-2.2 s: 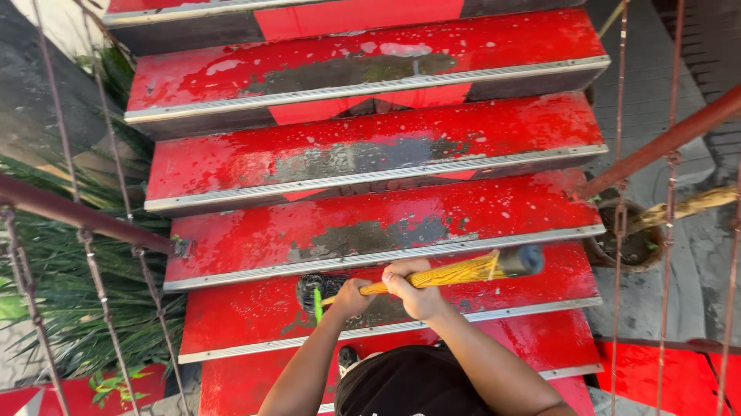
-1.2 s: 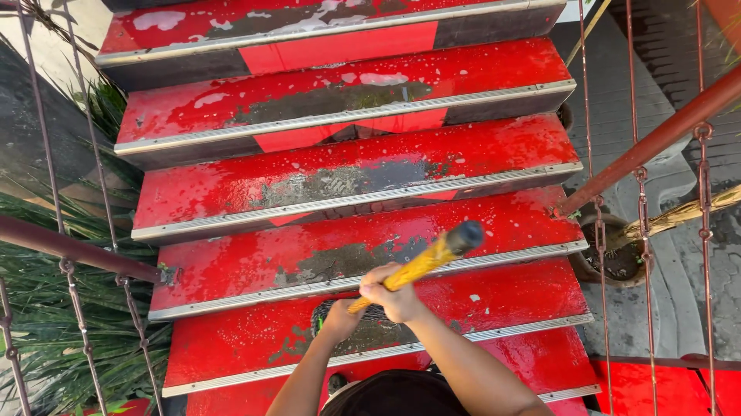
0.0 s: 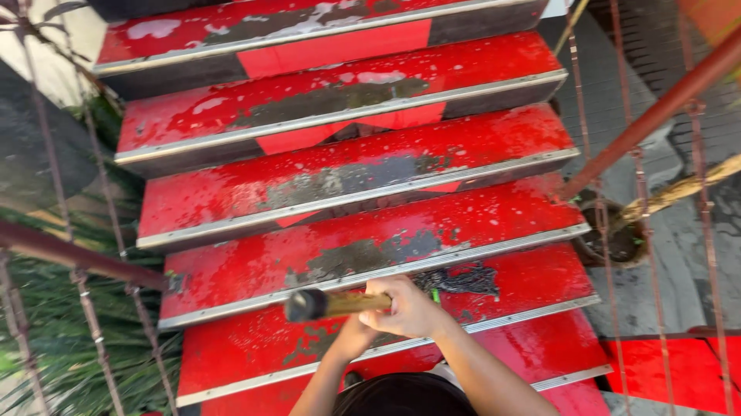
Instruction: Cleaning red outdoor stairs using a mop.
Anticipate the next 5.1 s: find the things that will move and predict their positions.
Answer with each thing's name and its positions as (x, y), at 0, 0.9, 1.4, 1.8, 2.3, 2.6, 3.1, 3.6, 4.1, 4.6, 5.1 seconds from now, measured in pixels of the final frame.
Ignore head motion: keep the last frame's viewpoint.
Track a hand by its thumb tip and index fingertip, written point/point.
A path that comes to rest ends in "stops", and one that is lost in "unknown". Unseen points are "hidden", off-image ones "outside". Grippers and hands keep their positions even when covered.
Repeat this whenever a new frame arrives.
string mop with yellow wood-grain handle and green clip: (388, 300) (435, 318) (361, 365) (393, 360) (490, 310) (455, 291) (409, 299) (401, 302) (405, 312) (399, 310) (448, 306)
left hand: (385, 322)/(385, 308) (370, 356)/(376, 344) outside outside (407, 334)/(412, 339) (366, 310)/(372, 321) (320, 338)/(331, 354) (304, 321)/(324, 318) (312, 325)/(316, 340) (272, 335)/(288, 348) (352, 335)/(359, 348)
right hand: (366, 317)/(377, 310) (405, 335)/(411, 328) (334, 380)/(350, 382) (370, 378)/(383, 376) (456, 328)/(461, 321) (418, 308)/(425, 306) (385, 331)/(393, 325) (370, 330)/(374, 325) (351, 345)/(365, 334) (350, 336)/(357, 333) (408, 332)/(423, 323)

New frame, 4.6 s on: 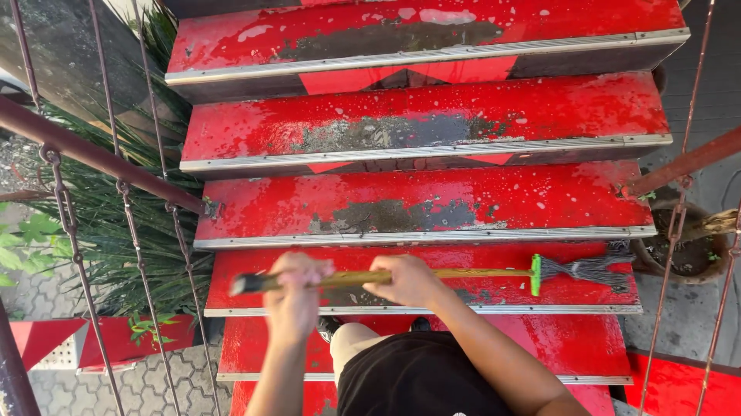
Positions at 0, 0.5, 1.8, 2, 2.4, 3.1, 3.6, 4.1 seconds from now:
string mop with yellow wood-grain handle and green clip: (428, 274) (478, 282) (425, 285) (429, 281) (441, 272) (460, 271) (396, 278) (466, 275)
left hand: (294, 266)/(308, 282) (373, 286)/(377, 300) (284, 294)/(296, 287) (342, 273)/(348, 294) (345, 266)/(361, 275) (364, 256)/(373, 269) (276, 258)/(299, 283) (364, 273)/(377, 290)
right hand: (371, 287)/(378, 285) (429, 296)/(446, 292) (370, 299)/(388, 300) (380, 297)/(396, 297) (387, 286)/(400, 288) (410, 281)/(424, 270) (351, 289)/(367, 288) (423, 285)/(430, 274)

